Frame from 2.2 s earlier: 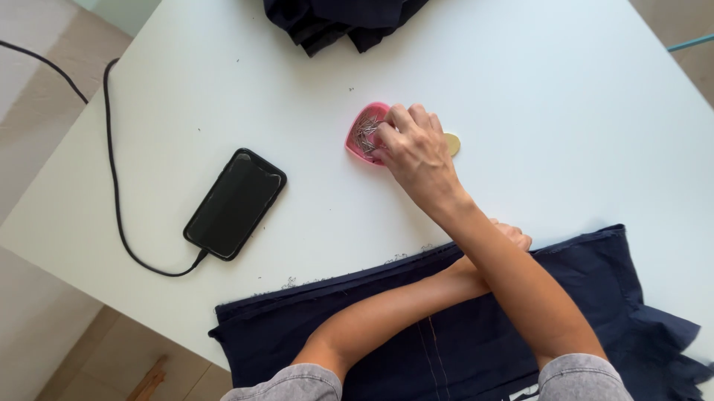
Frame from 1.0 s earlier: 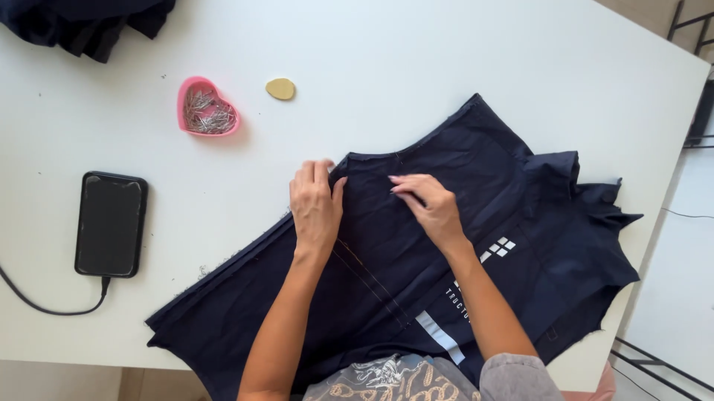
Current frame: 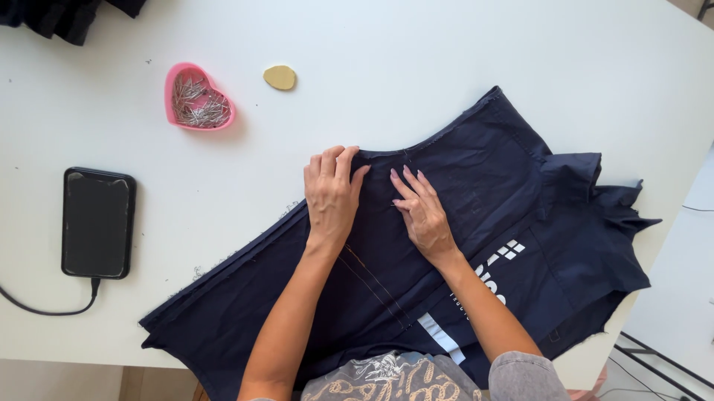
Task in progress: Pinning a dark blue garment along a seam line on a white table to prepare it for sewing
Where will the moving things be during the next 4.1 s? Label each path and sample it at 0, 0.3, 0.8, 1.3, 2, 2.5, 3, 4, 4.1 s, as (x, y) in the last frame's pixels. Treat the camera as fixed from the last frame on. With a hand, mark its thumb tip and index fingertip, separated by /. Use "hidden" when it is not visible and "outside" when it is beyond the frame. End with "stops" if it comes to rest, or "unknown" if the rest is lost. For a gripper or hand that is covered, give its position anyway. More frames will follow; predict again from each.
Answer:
dark blue garment with white logo: (433, 262) (434, 263) (430, 261) (431, 260) (422, 251) (425, 251) (448, 254) (463, 259) (462, 259)
left hand: (365, 166)/(355, 150) (357, 164)/(354, 157) (399, 210)/(406, 202) (363, 178)/(368, 169) (389, 192)/(393, 193) (377, 164)/(348, 133) (384, 163)/(373, 161) stops
right hand: (392, 202)/(395, 204) (392, 202)/(395, 204) (397, 200)/(404, 201) (392, 195)/(395, 199) (398, 175)/(399, 175) (400, 171)/(401, 173) (398, 155)/(397, 159) (404, 147)/(400, 164) (404, 149)/(400, 165)

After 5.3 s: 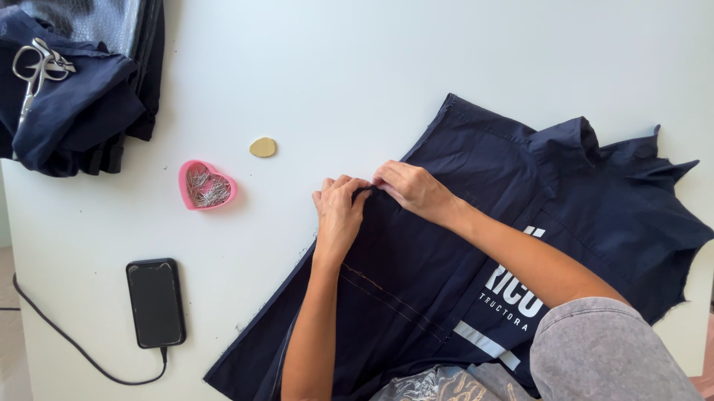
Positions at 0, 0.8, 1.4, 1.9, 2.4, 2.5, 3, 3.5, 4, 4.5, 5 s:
dark blue garment with white logo: (472, 262) (415, 298) (393, 315) (393, 312) (390, 290) (387, 285) (386, 276) (374, 278) (368, 279) (372, 282) (383, 281)
silver straight pin: hidden hidden hidden (203, 180) (348, 203) (373, 218) (386, 221) (361, 214) (357, 215) (353, 216) (349, 217)
left hand: (369, 195)/(372, 193) (345, 272)/(325, 247) (292, 284)/(278, 275) (295, 274)/(288, 268) (315, 251)/(307, 244) (320, 247)/(314, 240) (337, 250)/(337, 247) (326, 255)/(335, 251) (318, 255)/(329, 249) (323, 254)/(333, 249) (351, 236)/(312, 214)
right hand: (378, 185)/(377, 182) (229, 187)/(226, 184) (202, 180)/(199, 177) (208, 184)/(189, 184) (349, 208)/(345, 199) (375, 216)/(374, 206) (387, 217)/(386, 216) (357, 212)/(356, 212) (362, 214)/(363, 217) (367, 210)/(369, 215) (347, 212)/(343, 216)

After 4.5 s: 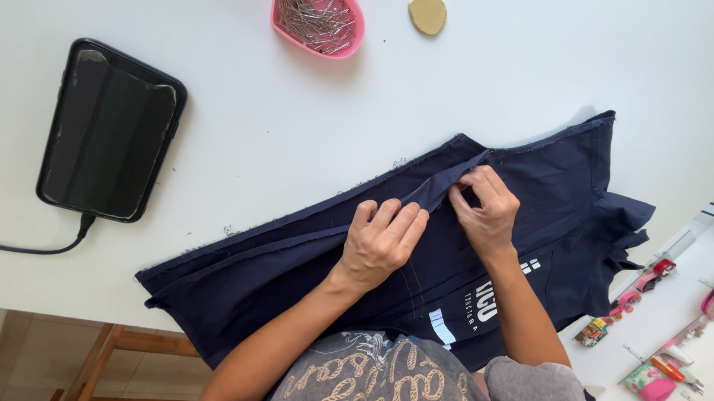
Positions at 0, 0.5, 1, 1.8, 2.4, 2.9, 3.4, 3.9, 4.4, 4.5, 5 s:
dark blue garment with white logo: (441, 265) (452, 270) (476, 272) (486, 274) (488, 276) (484, 273) (491, 279) (484, 275) (449, 282) (444, 283) (445, 287)
silver straight pin: (447, 178) (443, 176) (438, 177) (436, 180) (435, 182) (425, 175) (436, 176) (421, 181) stops
left hand: (421, 214)/(424, 211) (420, 194)/(414, 151) (420, 184)/(416, 179) (418, 191)/(411, 187) (420, 194)/(414, 189) (426, 192)/(423, 192) (427, 192)/(427, 193) (406, 201)/(401, 170) (381, 194)/(381, 185) (374, 206)/(375, 180) (358, 200)/(351, 196)
right hand: (451, 176)/(456, 184) (449, 172)/(446, 175) (460, 182)/(448, 184) (469, 184)/(450, 194) (463, 187)/(448, 194) (443, 181)/(441, 182) (455, 194)/(453, 186) (459, 179)/(492, 149) (308, 38)/(319, 6) (307, 34)/(320, 14) (306, 28)/(323, 23)

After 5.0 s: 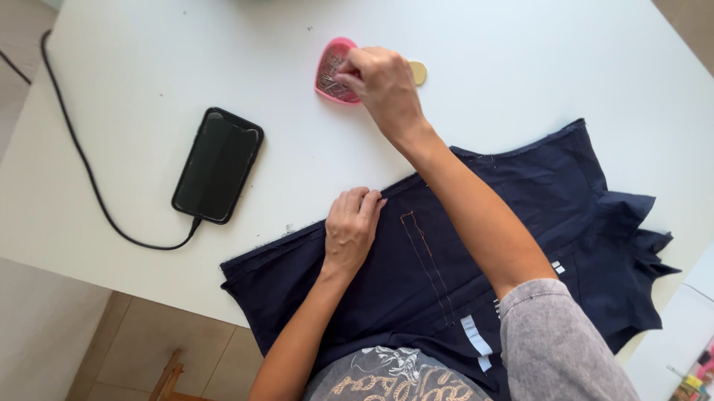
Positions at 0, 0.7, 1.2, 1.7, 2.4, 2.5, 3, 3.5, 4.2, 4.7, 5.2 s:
dark blue garment with white logo: (461, 263) (476, 272) (493, 271) (464, 251) (429, 236) (429, 236) (433, 237) (433, 239) (437, 241) (455, 246) (475, 250)
silver straight pin: (337, 74) (453, 200) (420, 208) hidden hidden hidden hidden hidden hidden (403, 193) (406, 200)
left hand: (381, 198)/(376, 194) (389, 205)/(385, 197) (381, 209)/(379, 202) (396, 238)/(400, 233) (376, 213)/(396, 203) (376, 213)/(396, 203) (379, 213)/(399, 204) (383, 215)/(400, 205) (384, 212)/(398, 208) (400, 207)/(383, 198) (397, 213)/(394, 203)
right hand: (336, 81)/(347, 76) (459, 202)/(459, 203) (425, 224)/(426, 225) (426, 207)/(425, 208) (426, 210)/(427, 214) (426, 210)/(428, 215) (427, 208)/(429, 215) (426, 208)/(430, 215) (424, 209)/(425, 214) (412, 191)/(406, 194) (414, 195)/(411, 200)

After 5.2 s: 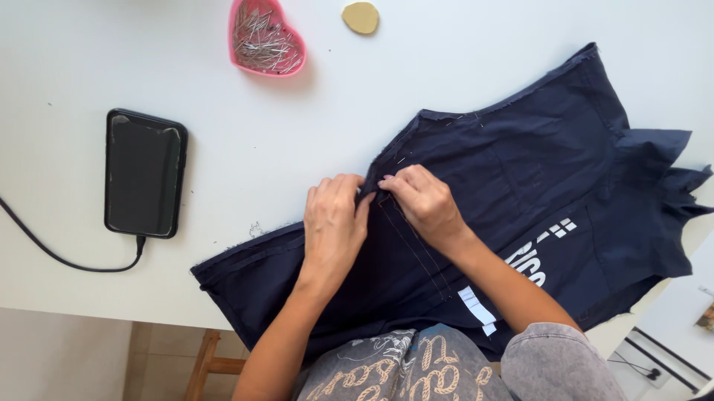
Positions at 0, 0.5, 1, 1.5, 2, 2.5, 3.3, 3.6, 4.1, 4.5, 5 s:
dark blue garment with white logo: (463, 234) (471, 237) (477, 238) (466, 249) (437, 252) (414, 256) (412, 248) (405, 240) (400, 237) stops
silver straight pin: hidden hidden hidden hidden hidden (226, 62) (216, 90) (309, 206) hidden hidden hidden
left hand: (370, 198)/(366, 188) (373, 196)/(375, 203) (352, 205)/(351, 185) (318, 200)/(312, 182) (267, 236)/(254, 218) (276, 218)/(278, 219) (297, 222)/(299, 222) (310, 221)/(312, 209) (313, 237)/(324, 231) stops
right hand: (387, 177)/(383, 183) (390, 184)/(386, 188) (459, 142)/(472, 104) (445, 121)/(482, 78) (285, 63)/(279, 35) (274, 57)/(267, 52) (294, 82)/(287, 75) (353, 199)/(350, 204) (361, 204)/(359, 210) (364, 203)/(366, 209) (357, 200)/(358, 206)

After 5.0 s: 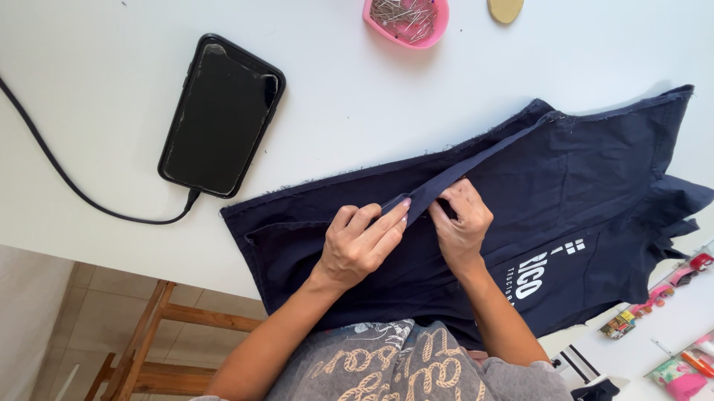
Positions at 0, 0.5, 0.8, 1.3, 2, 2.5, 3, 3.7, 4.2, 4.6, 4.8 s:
dark blue garment with white logo: (480, 239) (481, 240) (482, 241) (487, 242) (496, 245) (498, 246) (502, 248) (495, 259) (474, 246) (477, 242) (479, 242)
silver straight pin: hidden hidden (416, 186) (413, 186) (424, 191) (424, 198) (415, 170) stops
left hand: (404, 223)/(406, 219) (404, 223)/(406, 220) (388, 187)/(389, 191) (391, 194)/(386, 187) (397, 199)/(401, 194) (398, 200)/(407, 197) (371, 199)/(372, 175) (352, 186)/(350, 170) (351, 180)/(357, 170) (357, 188)/(346, 159) (355, 188)/(346, 162)
right hand: (425, 187)/(428, 193) (423, 188)/(425, 193) (422, 181)/(417, 183) (417, 184)/(413, 188) (423, 188)/(420, 191) (421, 193)/(423, 196) (517, 152)/(553, 116) (415, 49)/(426, 45) (374, 13)/(374, 10) (375, 20)/outside (386, 16)/outside

